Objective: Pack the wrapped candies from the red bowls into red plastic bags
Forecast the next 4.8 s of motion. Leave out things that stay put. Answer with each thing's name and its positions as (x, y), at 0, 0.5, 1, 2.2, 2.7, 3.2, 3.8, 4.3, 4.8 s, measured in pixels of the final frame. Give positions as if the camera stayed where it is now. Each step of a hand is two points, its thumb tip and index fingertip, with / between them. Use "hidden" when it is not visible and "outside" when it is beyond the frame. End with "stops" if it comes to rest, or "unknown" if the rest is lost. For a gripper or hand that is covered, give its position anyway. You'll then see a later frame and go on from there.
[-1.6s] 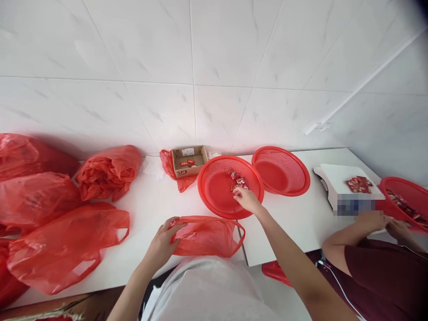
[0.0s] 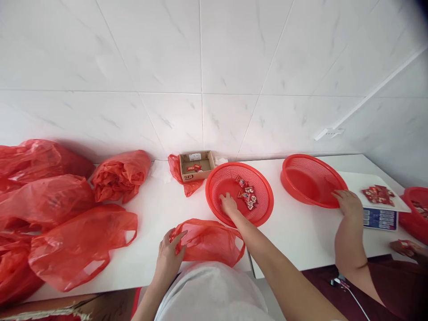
orange wrapped candy: (221, 198) (225, 196) (195, 239) (195, 239) (195, 239) (195, 239) hidden hidden hidden
orange and white wrapped candy: hidden hidden hidden (247, 196) (231, 190) (207, 220) (193, 238) stops
dark red wrapped candy: hidden hidden hidden hidden hidden (248, 208) (248, 206) (239, 199) (203, 228)
left hand: (181, 245)/(185, 232) (184, 238)/(184, 227) (184, 242)/(183, 225) (184, 240)/(181, 225) (183, 240)/(181, 224) (183, 242)/(181, 224) (183, 242)/(180, 223) stops
right hand: (221, 204)/(219, 198) (228, 202)/(228, 191) (207, 235)/(200, 228) (244, 199)/(249, 193) (236, 191)/(235, 191) (211, 212)/(210, 221) (242, 214)/(244, 202) (242, 195)/(234, 195) (202, 233)/(196, 222)

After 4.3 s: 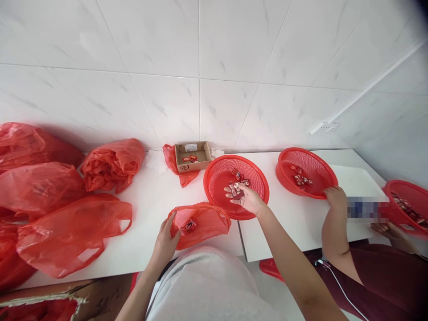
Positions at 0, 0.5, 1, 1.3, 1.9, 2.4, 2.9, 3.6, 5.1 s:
red plastic bag: (199, 224) (197, 226) (198, 226) (197, 226) (193, 223) (189, 220) stops
dark red wrapped candy: (235, 189) (198, 216) (180, 219) stops
red and white wrapped candy: hidden (236, 195) (233, 193) (236, 196) (225, 192) (189, 224) (189, 224) (189, 224) hidden
red and white wrapped candy: hidden (244, 183) (244, 183) (244, 183) (244, 183) (244, 183) (246, 182) (236, 189) (189, 220)
left hand: (178, 229)/(175, 212) (177, 230)/(173, 213) (175, 234)/(172, 215) (175, 233)/(170, 214) (172, 231)/(155, 219) (169, 231)/(164, 222) (170, 228)/(159, 221) (174, 226)/(168, 225) (167, 228)/(167, 227)
right hand: (237, 185)/(230, 185) (197, 221)/(192, 211) (231, 195)/(231, 186) (233, 199)/(231, 194) (229, 188)/(224, 186) (200, 222)/(192, 214) (246, 186)/(247, 176) (234, 189)/(237, 188) (238, 181)/(243, 173)

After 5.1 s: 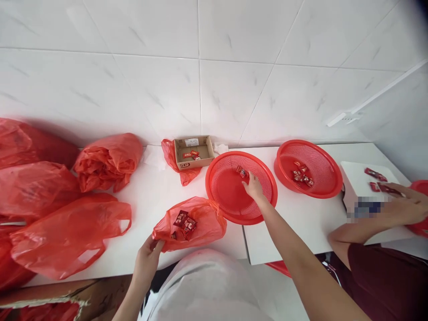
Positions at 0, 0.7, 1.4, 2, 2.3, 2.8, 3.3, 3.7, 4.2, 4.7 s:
red plastic bag: (191, 223) (193, 222) (187, 228) (178, 235) (178, 235) (179, 232) (182, 231) (181, 229) (172, 236) (162, 261)
red wrapped candy: (243, 174) (233, 180) (186, 227) (201, 222) (200, 229) (194, 228) (196, 225) hidden hidden hidden
left hand: (165, 236)/(165, 232) (169, 233)/(169, 230) (161, 246)/(164, 242) (160, 236)/(155, 229) (168, 228)/(154, 220) (168, 230)/(165, 223) (174, 230)/(169, 222) (167, 237)/(166, 236) (132, 262)/(133, 260) (101, 271)/(103, 266)
right hand: (243, 180)/(249, 171) (233, 182)/(231, 184) (189, 234)/(184, 224) (206, 220)/(197, 220) (193, 245)/(191, 221) (190, 241)/(187, 219) (198, 219)/(195, 211) (198, 219)/(195, 207) (213, 213)/(210, 206) (225, 221)/(223, 211)

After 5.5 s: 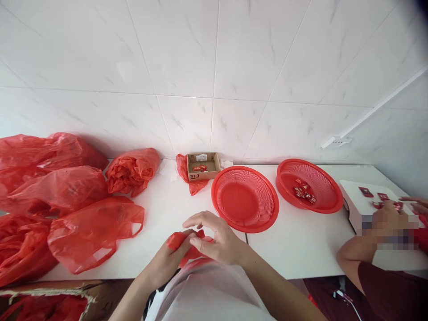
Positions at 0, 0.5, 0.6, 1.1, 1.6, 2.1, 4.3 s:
red plastic bag: (189, 246) (189, 252) (191, 252) (196, 248) (189, 227) (106, 281) hidden
left hand: (194, 239)/(201, 247) (197, 240)/(201, 250) (196, 250)/(205, 254) (188, 237)/(200, 221) (140, 250)/(147, 255) (72, 256)/(100, 251) unknown
right hand: (194, 244)/(182, 232) (205, 239)/(198, 233) (203, 230)/(192, 226) (202, 224)/(200, 233) (247, 191)/(247, 199) (179, 246)/(178, 249) (196, 241)/(198, 244)

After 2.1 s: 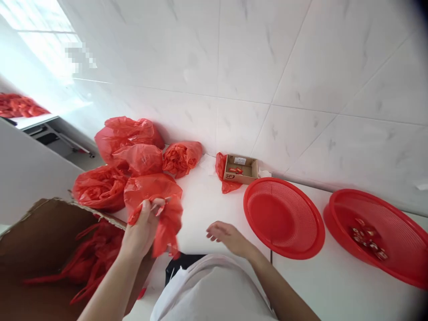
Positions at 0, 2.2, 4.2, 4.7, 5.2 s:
red perforated plastic bowl: (378, 236) (378, 236) (258, 179) (244, 202) (289, 216)
right hand: (213, 229)/(210, 232) (226, 233)/(226, 237) (274, 225)/(273, 220) (261, 244)/(259, 238) (269, 248)/(281, 239)

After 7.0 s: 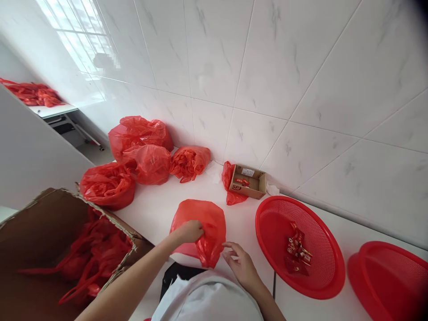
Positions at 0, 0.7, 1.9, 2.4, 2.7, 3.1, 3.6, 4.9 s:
red plastic bag of spare bags: (198, 230) (201, 226) (223, 226) stops
red plastic bag: hidden (208, 201) (254, 217) (230, 251) (231, 254) (235, 240) (247, 238) (266, 240)
left hand: (204, 223)/(203, 224) (189, 200)/(196, 216) (224, 226)/(217, 232) (231, 231)/(218, 240) (236, 235)/(221, 242) (221, 211)/(222, 225) (236, 233)/(230, 203) (220, 255)/(224, 250)
right hand: (224, 254)/(221, 246) (202, 217)/(202, 211) (297, 228)/(298, 223) (240, 246)/(237, 239) (243, 239)/(239, 240) (246, 238)/(241, 234) (264, 222)/(267, 237) (282, 236)/(280, 242)

